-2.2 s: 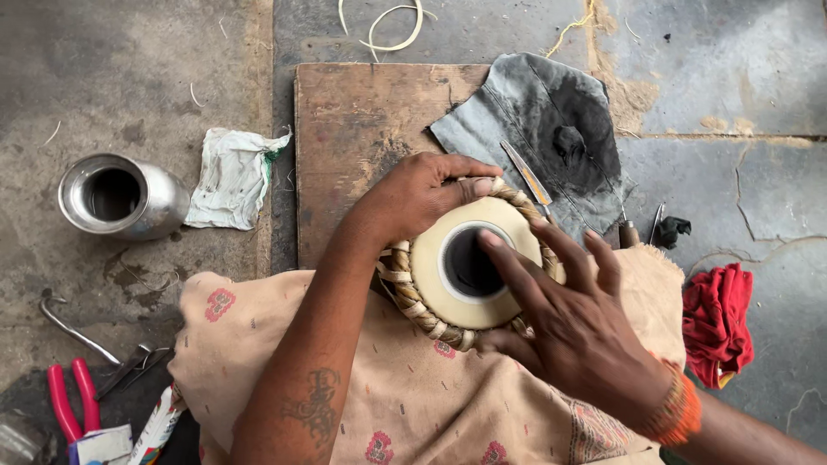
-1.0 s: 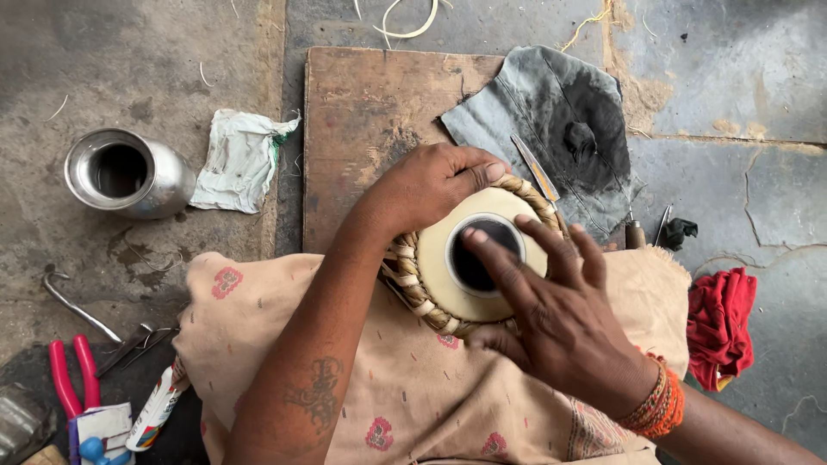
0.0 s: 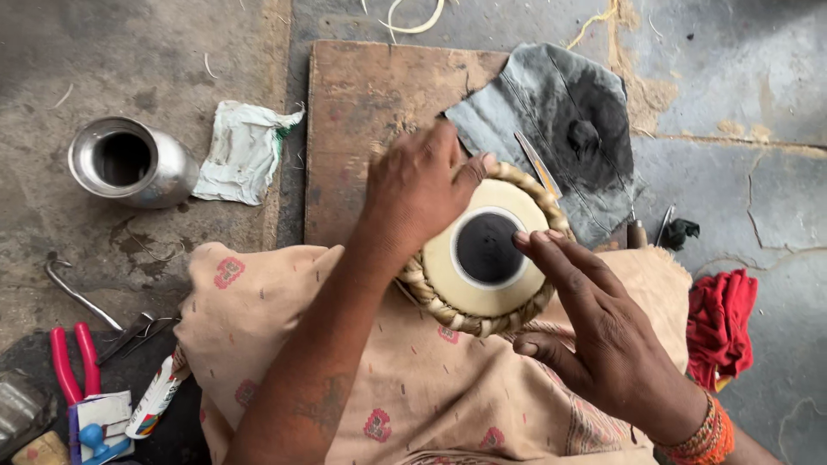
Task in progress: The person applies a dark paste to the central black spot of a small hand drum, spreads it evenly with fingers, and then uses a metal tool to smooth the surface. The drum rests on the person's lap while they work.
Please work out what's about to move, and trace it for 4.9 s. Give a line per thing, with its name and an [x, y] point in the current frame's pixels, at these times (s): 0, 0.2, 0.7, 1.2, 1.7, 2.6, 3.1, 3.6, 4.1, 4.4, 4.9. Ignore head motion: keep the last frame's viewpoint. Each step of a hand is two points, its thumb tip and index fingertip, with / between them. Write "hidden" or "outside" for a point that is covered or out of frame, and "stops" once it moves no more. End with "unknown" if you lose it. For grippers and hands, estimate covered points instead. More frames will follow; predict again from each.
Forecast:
left hand: [487, 165]/[458, 153] [518, 175]/[520, 157] [504, 176]/[504, 170] [503, 171]/[502, 165] [490, 155]/[461, 139] [506, 176]/[505, 168] [498, 173]/[490, 167] [501, 172]/[505, 161] [493, 165]/[496, 162] [463, 159]/[457, 152] [497, 170]/[505, 160]
right hand: [526, 356]/[546, 251] [493, 374]/[507, 256] [465, 348]/[490, 233] [476, 344]/[507, 224] [513, 336]/[534, 231] [468, 384]/[485, 257] [450, 360]/[473, 238] [480, 377]/[490, 253] [468, 371]/[484, 255] [488, 316]/[516, 213] [480, 377]/[491, 255]

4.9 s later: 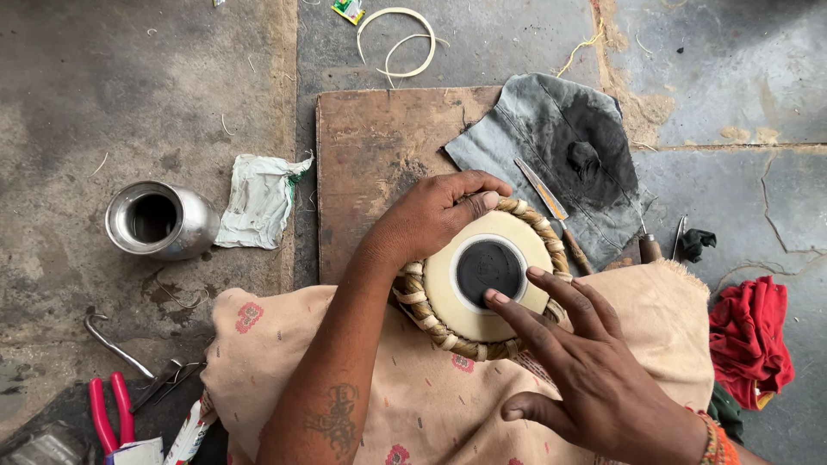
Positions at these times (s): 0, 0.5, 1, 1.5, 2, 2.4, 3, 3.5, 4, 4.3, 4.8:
left hand: [497, 200]/[504, 190] [497, 196]/[502, 192] [496, 196]/[501, 191] [497, 195]/[501, 190] [496, 191]/[498, 183] [501, 194]/[476, 154] [504, 198]/[508, 190] [504, 192]/[508, 188] [504, 194]/[506, 188] [502, 191]/[506, 186] [506, 191]/[494, 161]
right hand: [496, 408]/[495, 285] [478, 407]/[487, 287] [467, 391]/[476, 278] [478, 410]/[484, 292] [477, 346]/[502, 240] [530, 335]/[555, 245] [488, 370]/[509, 250] [484, 360]/[496, 249] [477, 390]/[481, 280] [480, 356]/[498, 247] [519, 382]/[530, 275]

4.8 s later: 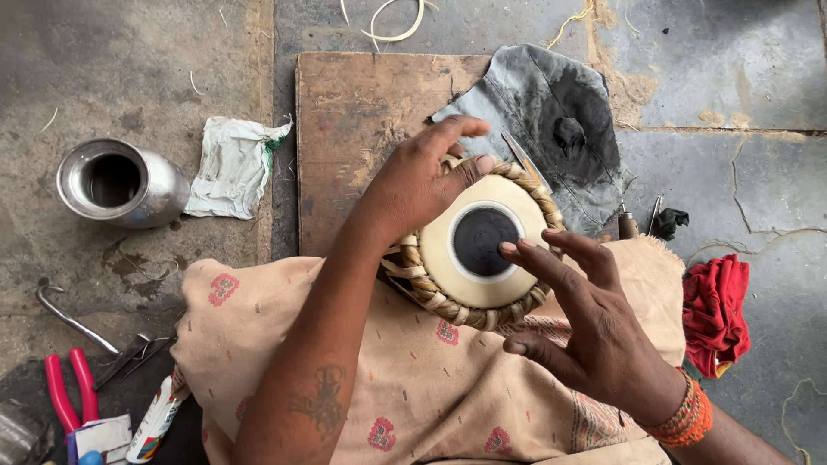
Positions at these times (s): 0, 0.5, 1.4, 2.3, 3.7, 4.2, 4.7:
left hand: [495, 160]/[482, 130] [489, 169]/[491, 160] [488, 170]/[490, 157] [490, 162]/[489, 151] [490, 173]/[486, 175] [486, 168]/[483, 169] [429, 201]/[396, 217]
right hand: [502, 351]/[518, 244] [476, 350]/[486, 244] [488, 392]/[495, 268] [461, 341]/[492, 254] [460, 360]/[476, 238] [487, 329]/[519, 235] [541, 243]/[564, 180]

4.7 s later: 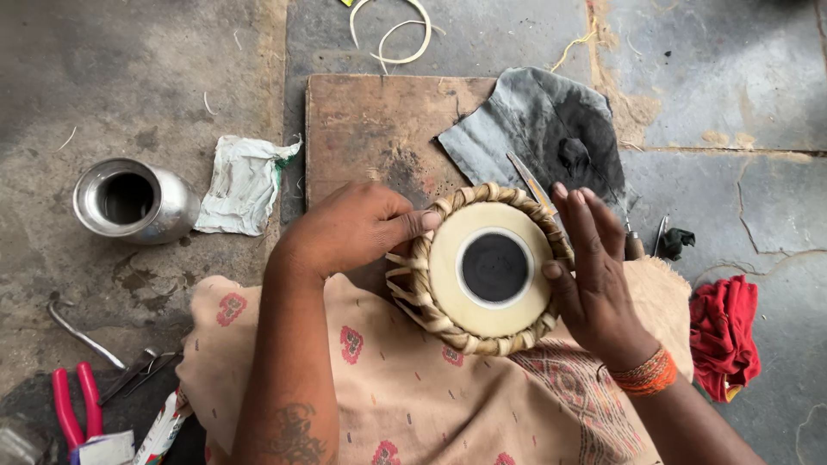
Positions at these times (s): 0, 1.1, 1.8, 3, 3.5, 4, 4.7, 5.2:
left hand: [436, 222]/[403, 237] [496, 199]/[499, 188] [492, 188]/[488, 179] [492, 200]/[489, 189] [494, 197]/[492, 188] [499, 199]/[494, 190] [496, 194]/[491, 185] [493, 181]/[470, 176]
right hand: [547, 264]/[569, 203] [467, 387]/[481, 266] [449, 358]/[496, 260] [489, 379]/[516, 266] [489, 381]/[513, 262] [460, 398]/[469, 279] [463, 376]/[501, 284] [530, 290]/[540, 226]

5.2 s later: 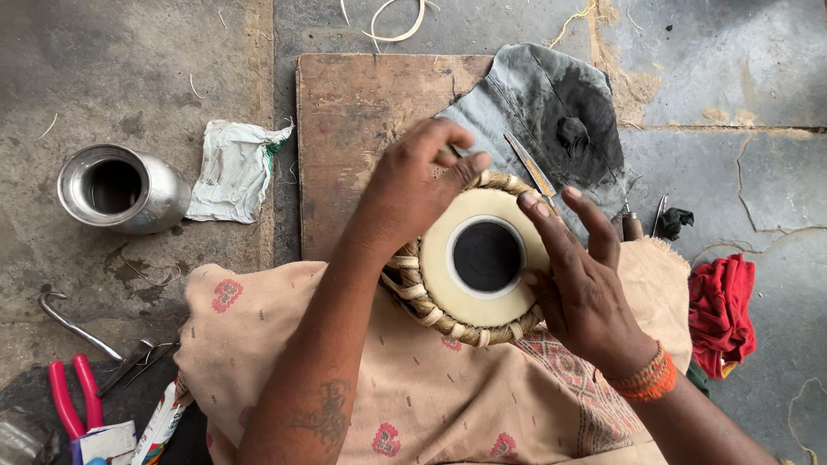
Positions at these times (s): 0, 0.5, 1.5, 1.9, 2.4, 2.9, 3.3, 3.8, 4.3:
small hand drum with braided rim: [485, 257] [486, 260] [476, 260] [468, 265] stops
metal file with yellow stripe: [544, 185] [544, 185] [533, 191] [513, 183] [517, 170] [533, 148] [560, 114] [551, 117] [573, 116]
left hand: [490, 159]/[467, 155] [496, 177]/[491, 170] [465, 183]/[463, 177] [437, 189]/[440, 184] [102, 144]/[131, 138] [160, 358]/[133, 343] [436, 100]/[427, 78] [544, 140]/[527, 131] [539, 125]/[539, 121]
right hand: [528, 271]/[539, 206] [462, 369]/[469, 260] [542, 179]/[549, 160] [509, 189]/[527, 168] [510, 171]/[525, 164] [529, 153]/[543, 144] [575, 111]/[587, 111] [586, 107]/[588, 106] [586, 122]/[582, 108]

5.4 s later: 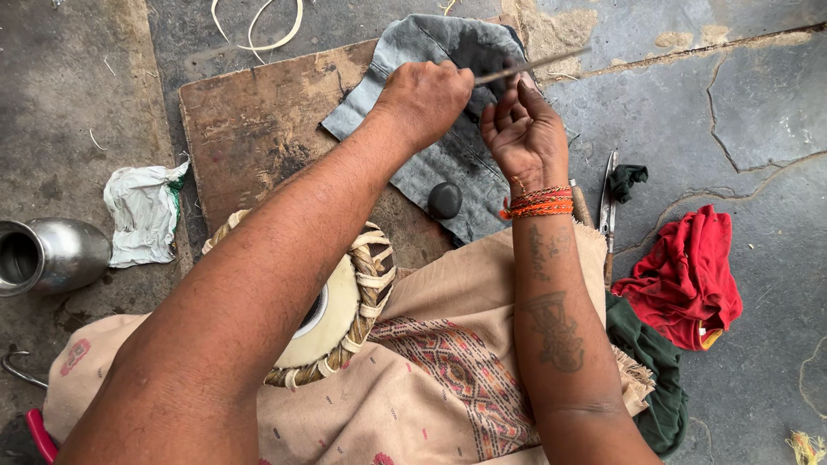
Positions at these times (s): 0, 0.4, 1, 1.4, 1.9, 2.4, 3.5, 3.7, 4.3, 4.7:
metal file with yellow stripe: [498, 75] [493, 79] [502, 65] [503, 77] [500, 77] [488, 60] [499, 44] [495, 50] [496, 28] [476, 141]
grey cloth stained black: [446, 142] [446, 142] [446, 142] [446, 142] [446, 142] [446, 142] [476, 131] [470, 136] [458, 137] [347, 109]
left hand: [448, 91]/[453, 86] [444, 81]/[452, 73] [454, 84]/[459, 77] [463, 91]/[464, 87] [487, 90]/[471, 86] [490, 65]/[472, 48] [476, 66]/[472, 63] [473, 72]/[468, 67] [463, 39]/[465, 41] [430, 164]/[439, 192]
right hand: [528, 75]/[519, 71] [526, 81]/[522, 80] [518, 77]/[541, 59] [516, 68]/[578, 40] [531, 64]/[533, 66] [504, 76]/[500, 84] [532, 77]/[549, 44] [534, 75]/[544, 57] [474, 116]/[469, 106] [532, 114]/[505, 54]

